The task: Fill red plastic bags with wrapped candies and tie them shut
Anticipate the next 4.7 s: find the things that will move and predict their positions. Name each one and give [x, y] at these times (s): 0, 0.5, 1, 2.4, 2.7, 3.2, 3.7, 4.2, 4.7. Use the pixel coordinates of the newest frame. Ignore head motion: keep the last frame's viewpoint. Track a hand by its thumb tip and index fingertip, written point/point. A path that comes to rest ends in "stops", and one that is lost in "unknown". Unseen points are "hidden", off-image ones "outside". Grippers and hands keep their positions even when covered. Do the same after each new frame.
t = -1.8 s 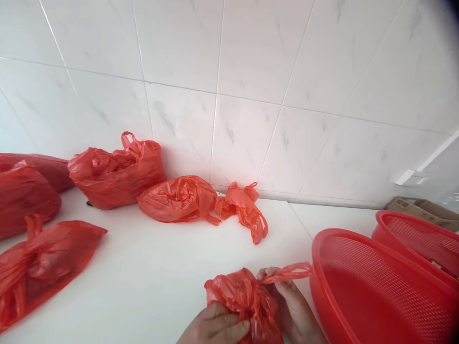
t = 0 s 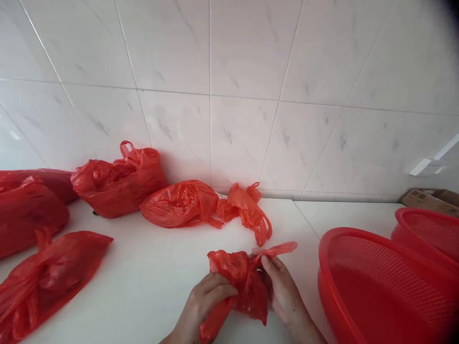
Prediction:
small knotted red plastic bag: [241, 284] [239, 287] [238, 285] [233, 290] [178, 285] [86, 275] stops
empty red plastic bag: [251, 212] [251, 212] [251, 212] [251, 212] [251, 212] [251, 212] [239, 256] [219, 248] [243, 267]
left hand: [233, 302]/[240, 296] [233, 298]/[240, 277] [226, 290]/[224, 265] [212, 278]/[225, 267] unknown
right hand: [264, 255]/[254, 251] [253, 265]/[249, 272] [259, 265]/[253, 257] [253, 269]/[247, 268] [252, 268]/[246, 269] [255, 263]/[252, 241] unknown

